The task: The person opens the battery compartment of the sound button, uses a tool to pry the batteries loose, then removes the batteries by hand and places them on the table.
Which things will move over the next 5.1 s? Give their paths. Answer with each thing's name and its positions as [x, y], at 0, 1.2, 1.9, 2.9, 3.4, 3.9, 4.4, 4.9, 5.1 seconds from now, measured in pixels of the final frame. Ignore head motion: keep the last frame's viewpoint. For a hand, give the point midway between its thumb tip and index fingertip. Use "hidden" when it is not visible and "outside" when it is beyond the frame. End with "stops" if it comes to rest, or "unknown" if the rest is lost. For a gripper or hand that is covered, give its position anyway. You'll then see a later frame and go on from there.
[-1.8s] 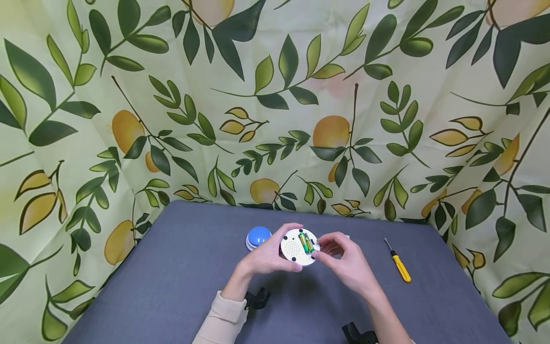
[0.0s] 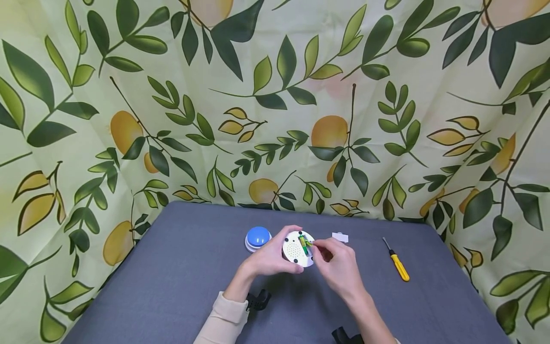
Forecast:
green battery: [308, 244] [315, 237] [328, 244] [342, 246] stops
right hand: [316, 251] [326, 240] [338, 246] [354, 250] [350, 247] [351, 240] [343, 234] [340, 227] [336, 227]

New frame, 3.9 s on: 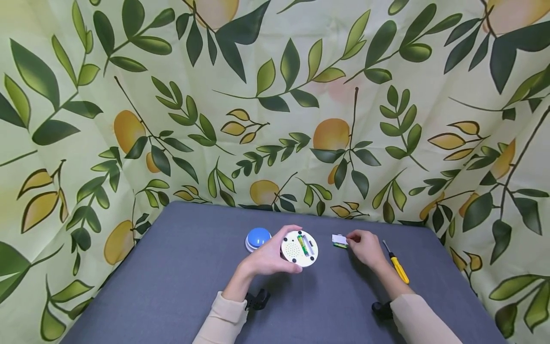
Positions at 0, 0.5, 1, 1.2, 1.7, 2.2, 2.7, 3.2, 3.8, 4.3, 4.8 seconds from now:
green battery: [303, 246] [303, 245] [303, 246] [304, 246] [304, 247] [305, 247] [306, 246] [310, 247] [318, 249] [326, 250] [336, 257]
right hand: [352, 242] [344, 236] [341, 229] [338, 229] [320, 235] [306, 243] [308, 244] [318, 244] [328, 249] [336, 252] [345, 256]

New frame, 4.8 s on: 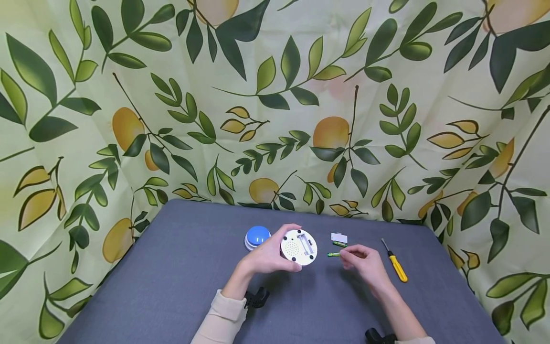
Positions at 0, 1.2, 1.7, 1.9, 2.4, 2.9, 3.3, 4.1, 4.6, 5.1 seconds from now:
white round sound button: [298, 247] hidden [298, 246] [298, 246] [298, 242] [301, 238] [305, 238] [316, 261] [330, 265] [346, 266]
right hand: [345, 254] [350, 251] [352, 249] [354, 252] [336, 253] [325, 250] [323, 249] [327, 266] [341, 270] [357, 272]

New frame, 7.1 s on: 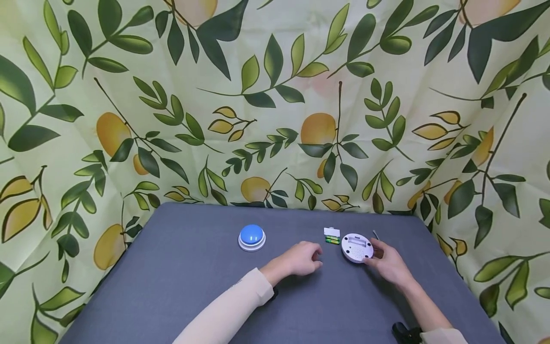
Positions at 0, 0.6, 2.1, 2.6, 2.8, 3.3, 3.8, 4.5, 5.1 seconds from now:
blue-topped sound button: [252, 237] [252, 237] [252, 237] [252, 237] [251, 238] [252, 238] [254, 239] [263, 243] [271, 245]
left hand: [324, 262] [278, 247] [250, 236] [249, 238] [249, 238] [250, 238] [253, 239] [260, 245] [269, 246]
right hand: [372, 252] [372, 245] [286, 230] [266, 235] [263, 237] [260, 238] [263, 240] [271, 244] [280, 247]

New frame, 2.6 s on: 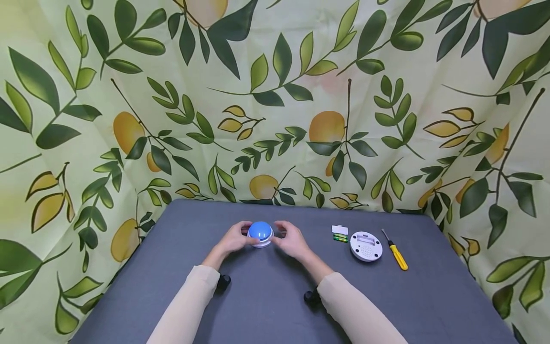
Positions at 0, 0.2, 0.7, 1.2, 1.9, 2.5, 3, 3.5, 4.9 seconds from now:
blue-topped sound button: [260, 234] [260, 234] [261, 234] [263, 235] [271, 239] [279, 241] [287, 235] [291, 232] [297, 226]
left hand: [258, 234] [257, 235] [259, 234] [261, 236] [269, 241] [277, 242] [286, 234] [289, 231] [292, 227]
right hand: [274, 232] [271, 234] [268, 235] [272, 236] [279, 241] [288, 243] [298, 236] [302, 235] [311, 228]

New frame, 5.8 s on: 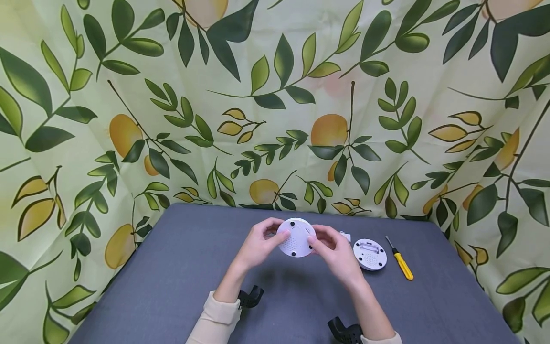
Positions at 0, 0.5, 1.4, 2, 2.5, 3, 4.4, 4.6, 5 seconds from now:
blue-topped sound button: [297, 237] [297, 238] [296, 240] [296, 241] [301, 242] [301, 244] [285, 240] [283, 241] [274, 238]
white battery cover: [302, 233] [303, 233] [302, 235] [302, 235] [307, 236] [309, 239] [293, 233] stops
left hand: [291, 232] [292, 233] [301, 241] [302, 243] [305, 244] [307, 246] [291, 243] [289, 242] [279, 239]
right hand: [311, 236] [310, 234] [309, 238] [310, 235] [310, 234] [309, 238] [302, 238] [300, 237] [298, 231]

